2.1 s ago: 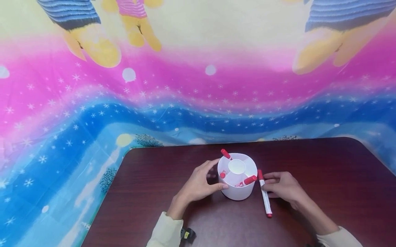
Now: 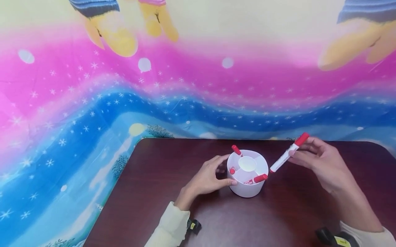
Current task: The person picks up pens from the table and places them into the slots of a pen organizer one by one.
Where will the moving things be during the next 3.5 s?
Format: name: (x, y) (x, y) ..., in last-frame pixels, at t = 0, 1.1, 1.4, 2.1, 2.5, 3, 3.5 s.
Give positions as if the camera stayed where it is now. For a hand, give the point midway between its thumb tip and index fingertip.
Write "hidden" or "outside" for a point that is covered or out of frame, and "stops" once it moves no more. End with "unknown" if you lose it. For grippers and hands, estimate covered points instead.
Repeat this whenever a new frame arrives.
white marker with red cap: (290, 152) (278, 156) (275, 157) (270, 159) (269, 159) (260, 167) (260, 167)
right hand: (295, 149) (285, 152) (280, 153) (276, 155) (274, 154) (275, 153) (278, 150)

